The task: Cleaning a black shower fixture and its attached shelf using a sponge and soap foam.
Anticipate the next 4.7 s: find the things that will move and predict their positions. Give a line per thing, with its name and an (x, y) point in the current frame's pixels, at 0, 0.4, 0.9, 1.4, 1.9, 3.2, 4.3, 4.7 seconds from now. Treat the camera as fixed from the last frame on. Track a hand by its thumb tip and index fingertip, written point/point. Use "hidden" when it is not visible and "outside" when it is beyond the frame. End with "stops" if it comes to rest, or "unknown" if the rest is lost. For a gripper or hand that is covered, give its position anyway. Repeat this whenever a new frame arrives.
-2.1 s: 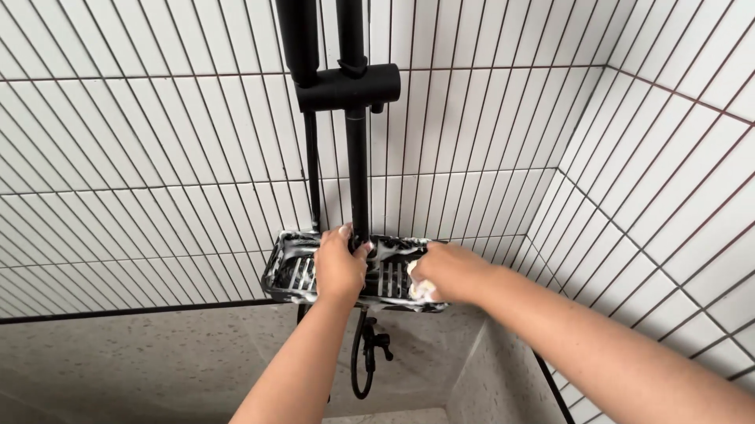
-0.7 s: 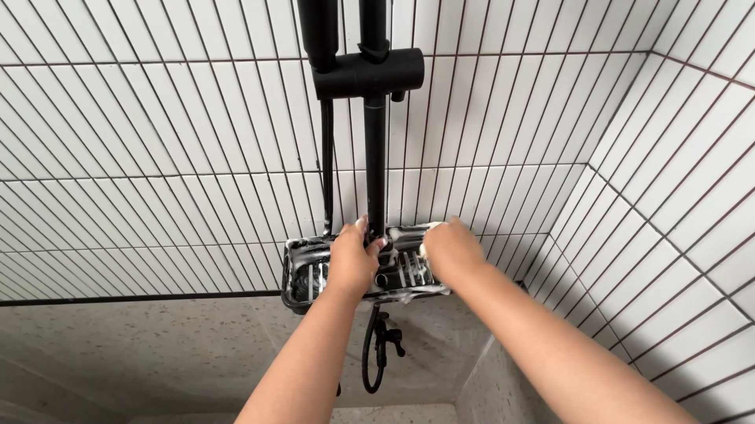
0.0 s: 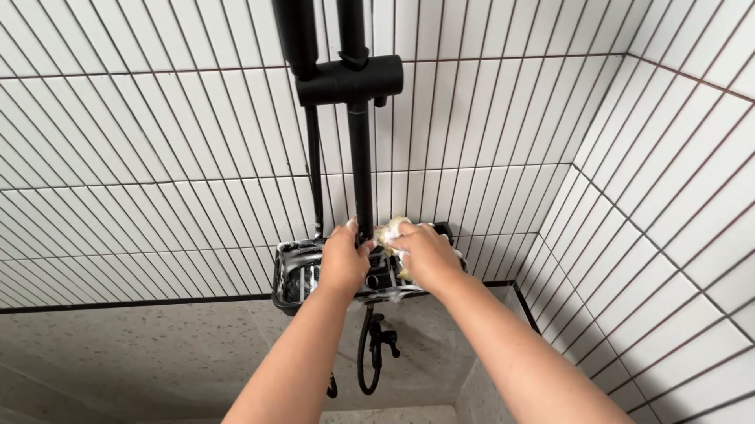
soapy yellow sponge: (395, 236) (394, 237) (407, 229) (429, 220) (428, 260) (469, 256) (454, 263) (433, 259)
right hand: (406, 257)/(391, 240) (401, 264)/(392, 251) (413, 248)/(411, 242) (439, 247)/(440, 244) (440, 258)/(439, 258) (463, 258)/(465, 237) (427, 275)/(428, 263) (436, 287)/(429, 280)

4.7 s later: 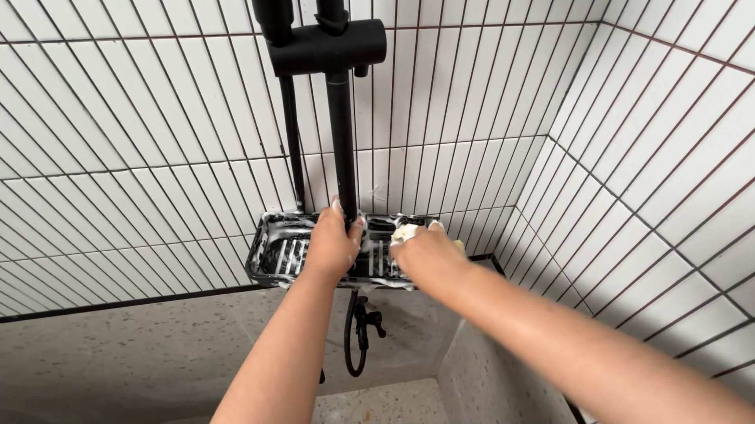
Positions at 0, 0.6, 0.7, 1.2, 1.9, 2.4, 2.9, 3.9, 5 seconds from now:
soapy yellow sponge: (412, 236) (406, 280) (374, 289) (424, 206) (353, 200) (359, 174) (354, 141) (359, 125) (392, 160)
black handheld shower head with hose: (272, 16) (272, 16) (272, 16) (272, 16) (272, 16) (272, 16) (272, 16) outside outside
black slotted shower shelf: (347, 251) (348, 252) (346, 251) (349, 251) (356, 239) (365, 234) (364, 243) stops
left hand: (359, 222)/(336, 198) (359, 222)/(338, 198) (358, 220)/(338, 197) (361, 220)/(340, 197) (345, 235)/(341, 201) (348, 242)/(342, 197) (293, 182)/(299, 180) (321, 41)/(289, 8) outside/(343, 7)
right hand: (416, 262)/(409, 257) (386, 257)/(395, 240) (363, 266)/(374, 254) (418, 224)/(430, 177) (329, 213)/(344, 181) (352, 176)/(366, 166) (346, 133)/(363, 123) (345, 116)/(356, 104) (383, 172)/(394, 152)

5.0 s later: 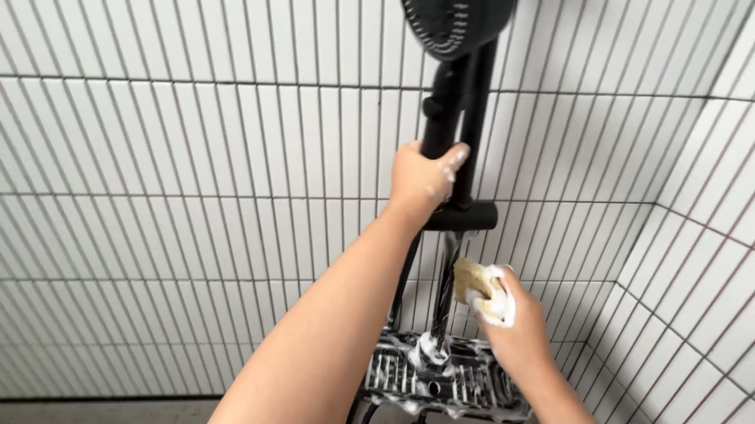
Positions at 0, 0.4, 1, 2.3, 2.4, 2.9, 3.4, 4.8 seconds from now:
soapy yellow sponge: (481, 290) (494, 203) (476, 206) (193, 352) (250, 362) (191, 361) (162, 259) (191, 260)
black handheld shower head with hose: (446, 92) (439, 100) (388, 45) outside outside outside (119, 209) (129, 219)
left hand: (468, 148)/(456, 160) (458, 157)/(440, 171) (424, 56)/(412, 87) (4, 189)/outside outside (13, 195)/(6, 225) (135, 263)/(205, 258) (171, 204)/(182, 218)
right hand: (470, 301)/(483, 282) (466, 211)/(506, 187) (455, 214)/(469, 196) (170, 350)/(181, 347) (225, 362)/(237, 347) (162, 365)/(181, 363) (129, 295)/(156, 267) (158, 291)/(169, 268)

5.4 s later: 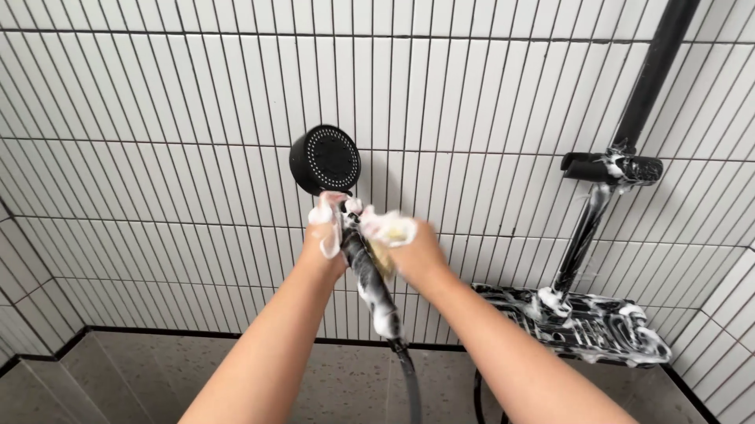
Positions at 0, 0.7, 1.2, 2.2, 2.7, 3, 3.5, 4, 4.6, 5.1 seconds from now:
soapy yellow sponge: (387, 239) (450, 175) (382, 237) (478, 171) (490, 192) (501, 185) (479, 210) (479, 204) (473, 192) (478, 210)
black handheld shower head with hose: (341, 210) (367, 228) (397, 253) (435, 234) (457, 257) (468, 248) (436, 234) (440, 246) (453, 257) (448, 256)
left hand: (338, 193)/(348, 202) (366, 225)/(373, 244) (397, 229)/(408, 248) (430, 249)/(419, 247) (441, 273)/(439, 267) (460, 264)/(456, 254) (445, 251)/(433, 244) (467, 255)/(463, 265) (470, 276)/(469, 249) (464, 278)/(454, 254)
right hand: (382, 235)/(377, 233) (440, 180)/(450, 159) (397, 218)/(393, 209) (463, 179)/(470, 168) (480, 195)/(470, 205) (490, 185)/(478, 190) (447, 210)/(481, 182) (449, 200)/(475, 188) (469, 212)/(480, 194) (467, 216)/(485, 192)

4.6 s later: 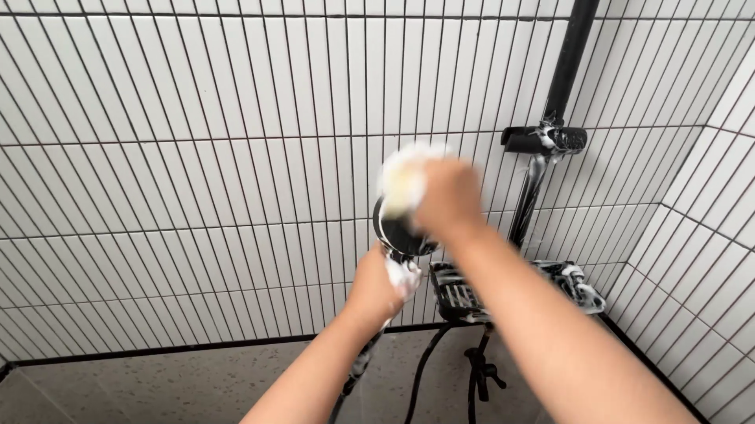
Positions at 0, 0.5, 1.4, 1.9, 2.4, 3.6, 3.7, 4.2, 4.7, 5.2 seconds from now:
soapy yellow sponge: (408, 183) (414, 199) (400, 250) (439, 193) (446, 208) (420, 211) (438, 211) (391, 248) (400, 258) (363, 288)
black handheld shower head with hose: (398, 247) (394, 246) (371, 228) (393, 236) (438, 253) (363, 228) (361, 223) (380, 222) (355, 222) (324, 218)
left hand: (415, 263)/(412, 238) (411, 265)/(400, 244) (350, 209)/(377, 207) (405, 224)/(408, 232) (452, 266)/(420, 227) (401, 218)/(327, 184) (385, 219)/(331, 188) (348, 199)/(360, 188) (336, 177)/(347, 176) (284, 184)/(323, 182)
right hand: (406, 202)/(415, 184) (405, 206)/(419, 182) (391, 260)/(408, 218) (428, 203)/(446, 176) (452, 220)/(462, 179) (417, 216)/(423, 190) (433, 214)/(448, 189) (367, 256)/(372, 235) (369, 268)/(393, 231) (371, 310)/(369, 266)

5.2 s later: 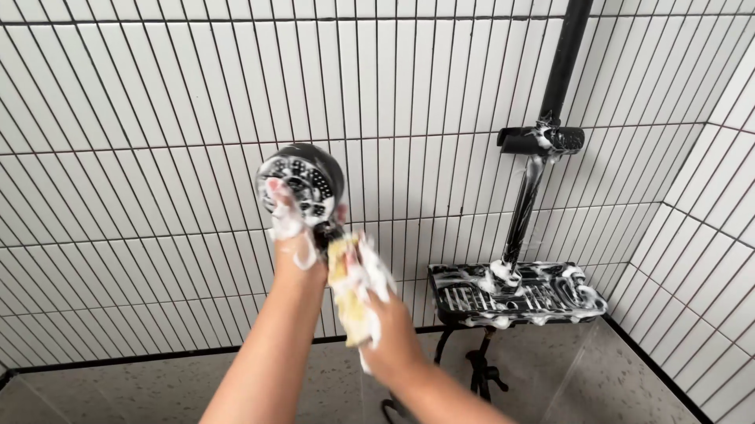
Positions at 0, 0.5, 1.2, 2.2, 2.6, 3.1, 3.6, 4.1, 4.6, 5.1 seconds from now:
soapy yellow sponge: (353, 289) (373, 339) (394, 316) (345, 281) (472, 367) (319, 264) (354, 282) (411, 331) (303, 276) (367, 299)
black handheld shower head with hose: (314, 218) (235, 186) (102, 175) (82, 141) outside (71, 206) (165, 309) (251, 420) (182, 290) (163, 420)
left hand: (272, 184)/(313, 181) (216, 168)/(223, 152) (236, 196)/(239, 203) (250, 186)/(254, 198) (149, 191)/(152, 194) (213, 193)/(220, 206) (250, 191)/(253, 216) (209, 224)/(217, 247) (198, 220)/(208, 243) (209, 276)/(218, 293)
right hand: (361, 310)/(358, 266) (356, 339)/(355, 323) (379, 319)/(379, 306) (340, 265)/(333, 271) (464, 344)/(456, 358) (326, 269)/(333, 262) (364, 269)/(359, 271) (413, 318)/(402, 307) (281, 295)/(290, 269) (353, 299)/(356, 293)

